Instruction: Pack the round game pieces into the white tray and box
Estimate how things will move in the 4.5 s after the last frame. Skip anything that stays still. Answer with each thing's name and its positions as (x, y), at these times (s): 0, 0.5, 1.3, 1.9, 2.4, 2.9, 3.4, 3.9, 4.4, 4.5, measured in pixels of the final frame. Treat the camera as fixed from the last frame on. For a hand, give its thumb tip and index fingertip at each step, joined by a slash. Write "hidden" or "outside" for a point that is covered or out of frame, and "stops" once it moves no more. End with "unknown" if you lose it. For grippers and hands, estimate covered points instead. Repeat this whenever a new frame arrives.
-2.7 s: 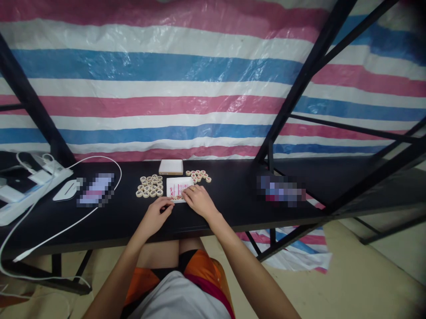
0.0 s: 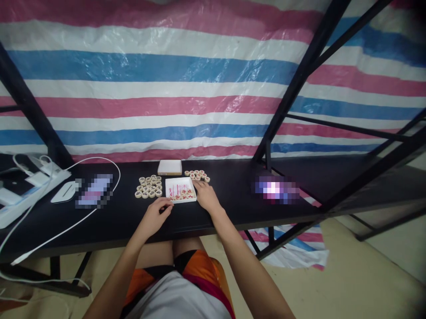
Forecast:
round wooden game piece: hidden (199, 187) (175, 194) stops
right hand: (199, 191)/(192, 181) (200, 189)/(199, 188) (175, 194)/(176, 197) (173, 197)/(174, 200) (179, 190)/(178, 193) (195, 185)/(192, 182) (195, 185)/(192, 184) (200, 187)/(193, 178) (200, 188)/(197, 186) (199, 189)/(197, 186)

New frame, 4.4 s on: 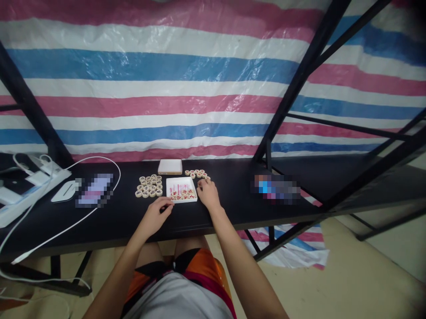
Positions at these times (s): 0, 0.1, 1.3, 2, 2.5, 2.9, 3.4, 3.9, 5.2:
round wooden game piece: (199, 183) (199, 184) (198, 183) (198, 183) (198, 183) (197, 183) (198, 183) (186, 183) (169, 191)
right hand: (200, 187)/(198, 185) (200, 188)/(197, 185) (197, 184)/(196, 184) (197, 185)/(196, 184) (197, 186)/(195, 185) (197, 186)/(195, 185) (197, 186)/(195, 185) (187, 185)/(185, 184) (170, 194)/(169, 194)

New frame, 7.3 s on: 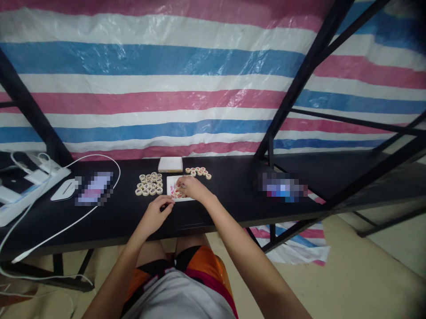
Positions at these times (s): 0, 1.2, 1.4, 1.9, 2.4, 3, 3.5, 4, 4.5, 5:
round wooden game piece: (208, 176) (208, 176) (208, 177) (207, 179) (207, 177) (190, 184) stops
round wooden game piece: (194, 174) (194, 174) (194, 174) (194, 174) (194, 174) (194, 174) (194, 174) (194, 174) (198, 177) (183, 187)
right hand: (179, 189)/(177, 188) (191, 177)/(185, 176) (204, 182)/(198, 176) (208, 182)/(206, 178) (207, 179)/(206, 178) (190, 185)/(187, 185) (202, 180)/(195, 175) (199, 182)/(191, 173) (200, 178)/(197, 177) (182, 186)/(184, 191)

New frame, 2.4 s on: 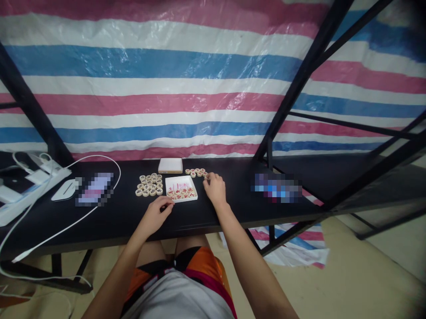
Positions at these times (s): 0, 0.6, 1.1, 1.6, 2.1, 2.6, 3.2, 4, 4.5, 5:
round wooden game piece: (206, 178) (190, 185) (189, 187) (189, 187) (189, 187) (189, 187) (189, 187) (189, 187) (189, 187) hidden
round wooden game piece: (193, 175) (193, 175) (193, 175) (194, 175) (198, 178) (183, 187) (183, 187) (183, 187) (183, 187) hidden
round wooden game piece: (200, 175) (200, 175) (200, 175) (200, 175) (200, 175) (200, 175) (198, 176) (196, 177) (194, 177) (175, 185)
right hand: (207, 180)/(206, 179) (189, 186)/(187, 185) (201, 181)/(195, 176) (199, 183)/(191, 174) (200, 179)/(197, 178) (182, 187)/(183, 192) (199, 183)/(195, 176) (198, 183)/(194, 176) (194, 179)/(191, 176) (175, 187)/(173, 186)

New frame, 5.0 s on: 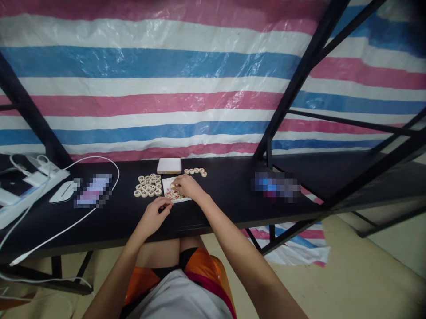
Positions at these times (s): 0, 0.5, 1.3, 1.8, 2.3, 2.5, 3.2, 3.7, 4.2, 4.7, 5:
round wooden game piece: (192, 171) (192, 171) (192, 171) (192, 171) (192, 171) (192, 171) (193, 172) (193, 175) (186, 177) stops
right hand: (174, 187)/(171, 186) (179, 186)/(174, 187) (175, 188)/(173, 190) (187, 179)/(181, 175) (191, 180)/(187, 173) (193, 178)/(190, 171) (194, 175)/(192, 173) (193, 175)/(192, 174) (186, 177)/(186, 175) stops

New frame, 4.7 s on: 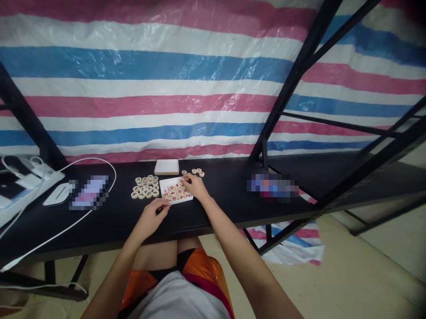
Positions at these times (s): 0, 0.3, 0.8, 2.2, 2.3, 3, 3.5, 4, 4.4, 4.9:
right hand: (182, 181)/(181, 179) (182, 180)/(182, 179) (184, 182)/(180, 181) (181, 185)/(181, 188) (180, 186)/(181, 189) (180, 184)/(179, 186) (179, 188)/(178, 191) (174, 193)/(170, 194) (177, 189)/(172, 189) (198, 179)/(192, 173)

